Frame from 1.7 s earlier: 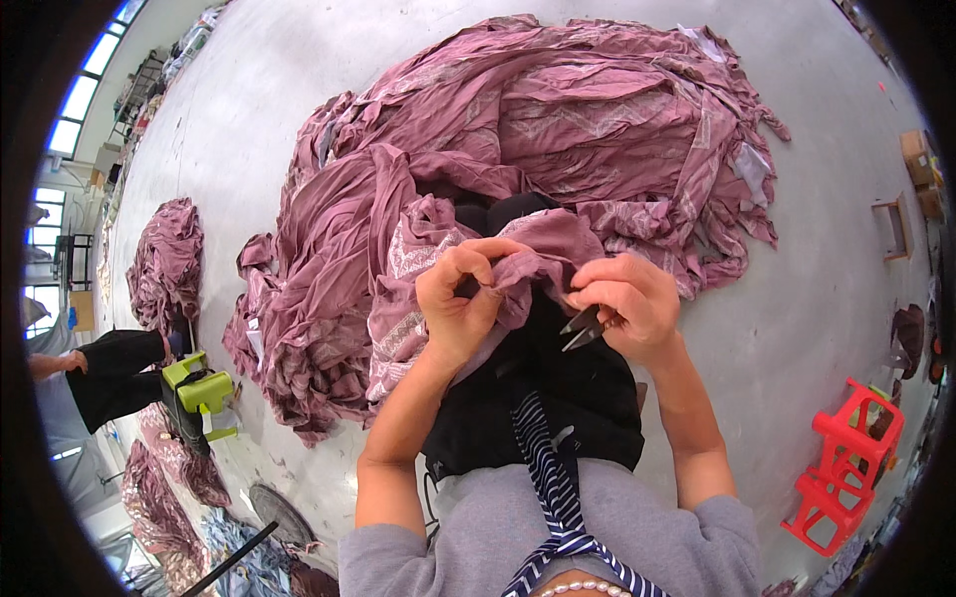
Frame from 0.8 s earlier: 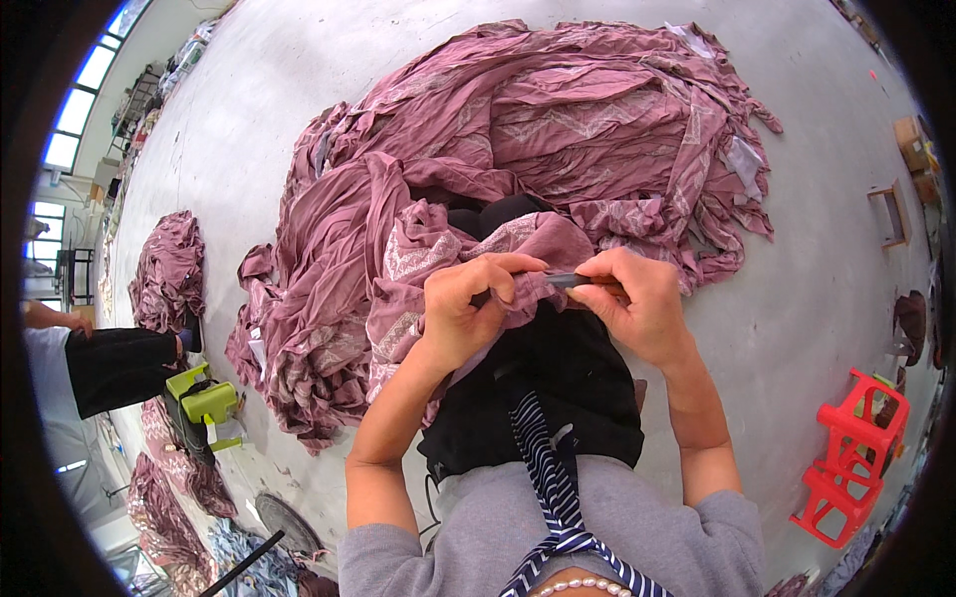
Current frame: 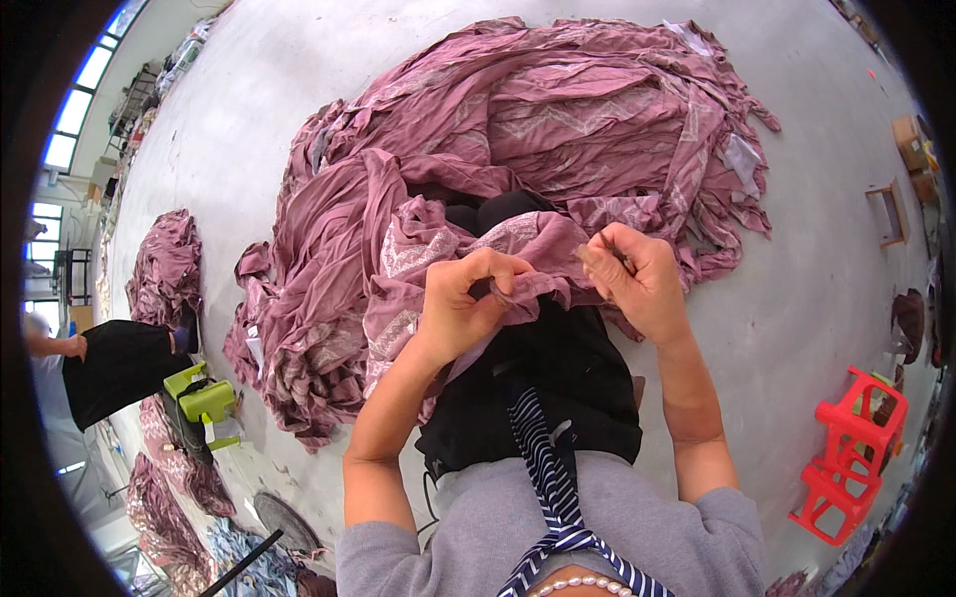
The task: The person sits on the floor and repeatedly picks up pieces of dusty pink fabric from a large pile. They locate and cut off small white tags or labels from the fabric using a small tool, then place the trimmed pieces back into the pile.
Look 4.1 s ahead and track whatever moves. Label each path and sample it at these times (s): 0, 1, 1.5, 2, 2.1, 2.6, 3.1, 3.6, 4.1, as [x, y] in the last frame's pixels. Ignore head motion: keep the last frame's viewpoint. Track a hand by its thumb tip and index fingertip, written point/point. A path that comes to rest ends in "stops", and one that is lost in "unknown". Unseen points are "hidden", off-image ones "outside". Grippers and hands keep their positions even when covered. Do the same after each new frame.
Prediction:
small thread snips: [609, 257] [574, 280] [599, 255] [644, 228] [646, 223] [712, 204] [764, 190] [330, 459] [602, 296]
pink patterned garment: [441, 261] [441, 258] [439, 260] [438, 273] [426, 274] [238, 257] [335, 253] hidden hidden
pink patterned garment: hidden hidden hidden hidden hidden [583, 214] [588, 169] [513, 277] [490, 282]
left hand: [503, 293]/[500, 285] [510, 286]/[491, 282] [511, 287]/[494, 282] [434, 318]/[398, 260] [413, 318]/[392, 276] [142, 444]/[131, 440] [289, 311]/[285, 302] [377, 322]/[413, 316] [355, 312]/[352, 306]
right hand: [577, 257]/[590, 265] [567, 288]/[573, 273] [586, 262]/[598, 245] [643, 233]/[643, 226] [652, 228]/[646, 227] [606, 272]/[622, 243] [757, 173]/[757, 177] [357, 448]/[337, 422] [598, 275]/[593, 275]

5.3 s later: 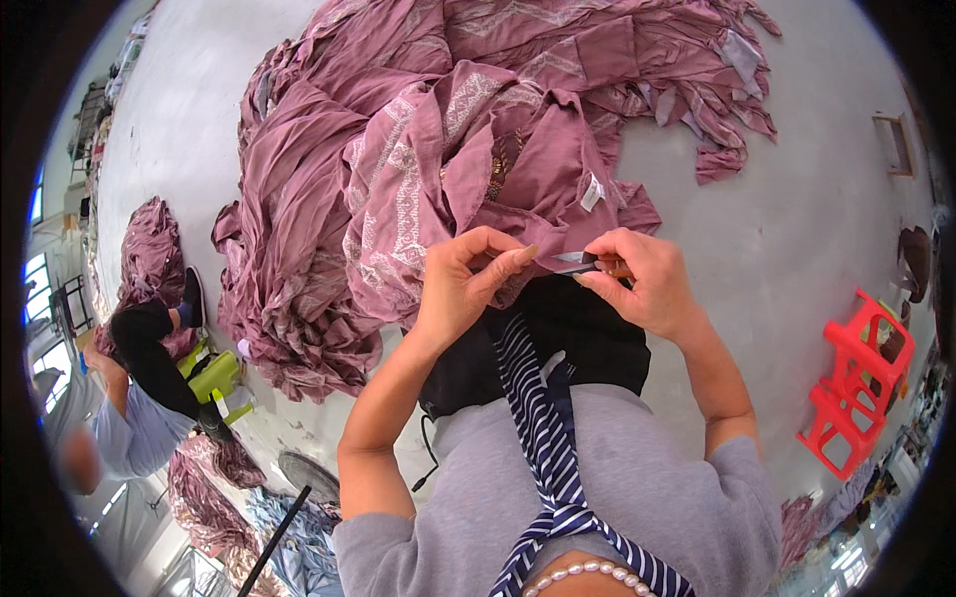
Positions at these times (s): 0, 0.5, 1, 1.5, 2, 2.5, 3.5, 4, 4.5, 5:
small thread snips: [586, 263] [546, 253] [642, 188] [626, 207] [605, 253] [581, 261] [669, 210] [607, 264] [590, 252] [606, 261]
pink patterned garment: [471, 194] [459, 188] [486, 179] [493, 184] [493, 184] [485, 184] [486, 185] [499, 187] stops
left hand: [525, 257]/[523, 256] [525, 247]/[526, 244] [607, 312]/[600, 282] [577, 206]/[561, 204] [554, 279]/[559, 251] [550, 279]/[555, 254] [541, 270]/[549, 244] [536, 267]/[552, 246] [538, 270]/[553, 247] [535, 251]/[547, 254]
right hand: [580, 279]/[596, 252] [547, 270]/[574, 246] [633, 193]/[641, 183] [611, 203]/[614, 204] [601, 265]/[616, 243] [579, 279]/[598, 255] [651, 195]/[662, 195] [597, 268]/[609, 257] [581, 258]/[598, 246] [596, 276]/[619, 252]

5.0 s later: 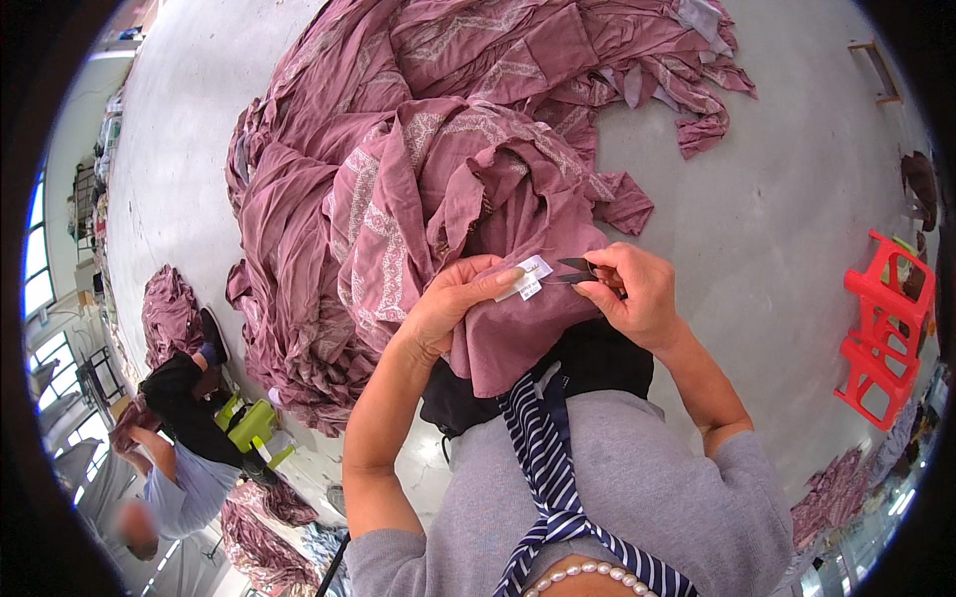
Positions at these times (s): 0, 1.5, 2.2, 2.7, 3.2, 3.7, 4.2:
small thread snips: [581, 270] [613, 230] [576, 188] [592, 168] [606, 255] [585, 218] [561, 179]
pink patterned garment: [456, 224] [452, 224] [455, 223] [430, 232] [433, 269] [447, 232] [439, 211]
left hand: [508, 274]/[522, 273] [496, 265]/[518, 270] [546, 338]/[550, 312] [509, 315]/[490, 273] [316, 395]/[304, 380] [322, 356]/[313, 347] [358, 247]/[349, 224]
right hand: [574, 287]/[592, 259] [606, 248]/[608, 221] [545, 201]/[565, 179] [569, 170]/[565, 161] [573, 254]/[570, 260] [589, 165]/[576, 181] [526, 192]/[510, 171]

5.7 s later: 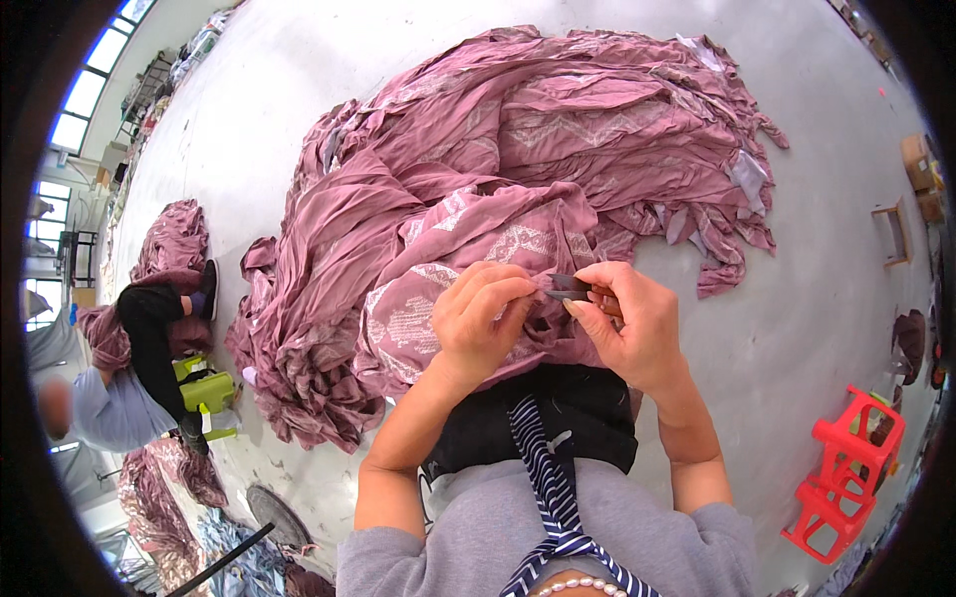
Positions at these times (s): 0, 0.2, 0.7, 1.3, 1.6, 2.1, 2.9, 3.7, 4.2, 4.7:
small thread snips: [575, 288] [574, 285] [595, 298] [622, 260] [627, 253] [631, 262] [647, 281] [613, 273] [628, 268] [608, 276]
pink patterned garment: [471, 276] [470, 274] [471, 274] [473, 277] [475, 273] [485, 269] stops
left hand: [531, 289]/[529, 281] [528, 297]/[530, 289] [530, 288]/[528, 285] [519, 278]/[533, 269] [525, 275]/[542, 269] [557, 283]/[568, 268] [562, 275]/[583, 274] [571, 277]/[586, 286] stops
right hand: [569, 303]/[587, 276] [571, 301]/[590, 279] [569, 310]/[592, 272] [601, 267]/[595, 277] [603, 253]/[595, 270] [604, 251]/[613, 245] [603, 267]/[617, 262] [606, 287]/[626, 263] [615, 282]/[640, 262] [601, 295]/[625, 268]

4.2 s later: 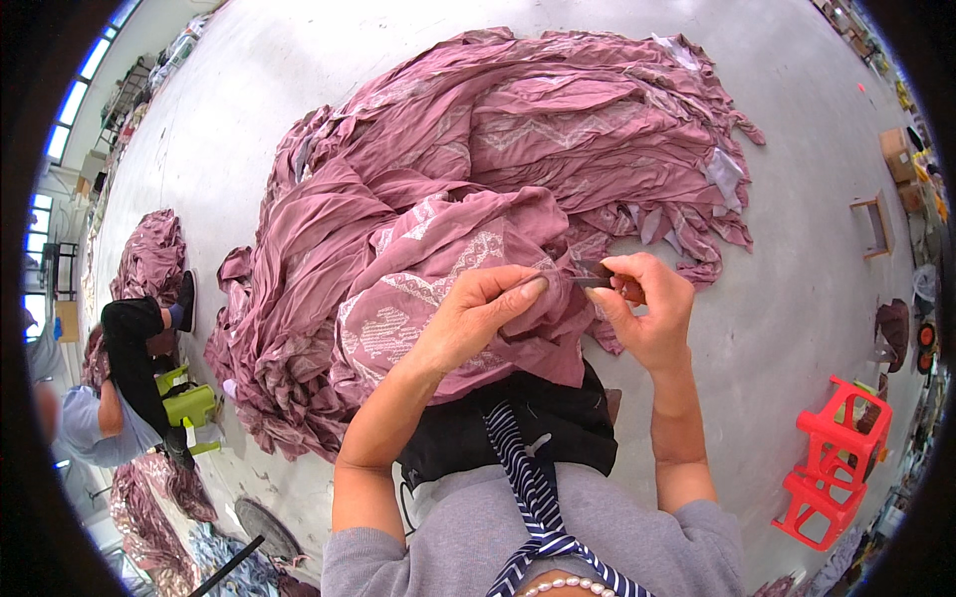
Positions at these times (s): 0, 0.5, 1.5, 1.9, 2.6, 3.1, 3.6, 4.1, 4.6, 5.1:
small thread snips: [597, 275] [577, 284] [576, 288] [578, 287] [635, 260] [613, 236] [641, 249] [647, 289] [651, 323] [654, 352]
pink patterned garment: [456, 281] [457, 278] [455, 279] [453, 281] [450, 285] [451, 284] [232, 279] [316, 249] stops
left hand: [537, 287]/[553, 294] [539, 292]/[554, 293] [536, 293]/[550, 297] [530, 294]/[545, 290] [492, 279]/[499, 273] [397, 322]/[386, 291] [114, 386]/[97, 380] [299, 321]/[293, 302] [433, 196]/[427, 174] [435, 157]/[435, 144]
right hand: [585, 289]/[609, 269] [571, 303]/[594, 275] [572, 302]/[597, 278] [573, 304]/[596, 276] [615, 263]/[634, 239] [614, 242]/[617, 237] [632, 246]/[634, 251] [579, 301]/[583, 291] [624, 287]/[627, 282] [646, 351]/[641, 355]

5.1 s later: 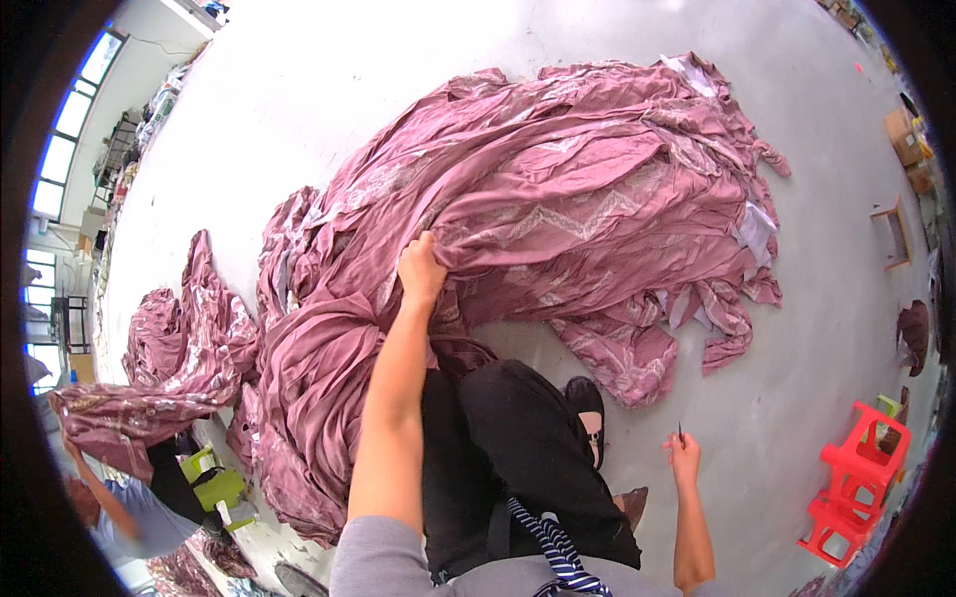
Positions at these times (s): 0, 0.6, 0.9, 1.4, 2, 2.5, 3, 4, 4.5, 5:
small thread snips: [681, 436] [657, 398] [641, 374] [667, 293] [619, 421] [522, 576] [573, 508] [515, 517] [472, 488] [482, 520]
pink patterned garment: [545, 224] [549, 278] [560, 295] [561, 286] [519, 469] [512, 464] [478, 463] [463, 468] [454, 476] [453, 488]
left hand: [438, 256]/[435, 241] [445, 348]/[443, 330] [390, 368]/[386, 368] [337, 419]/[353, 407] [320, 406]/[318, 393] [513, 500]/[512, 487] [413, 493]/[414, 494] [400, 470]/[393, 477] [437, 518]/[436, 528] [440, 517]/[423, 486]
right hand: [673, 435]/[668, 438] [637, 263]/[635, 273] [633, 346]/[631, 344] [651, 276]/[657, 286] [474, 583]/[465, 575] [529, 570]/[519, 563] [564, 512]/[558, 499] [526, 500]/[510, 502] [445, 505]/[461, 488] [470, 524]/[468, 515]

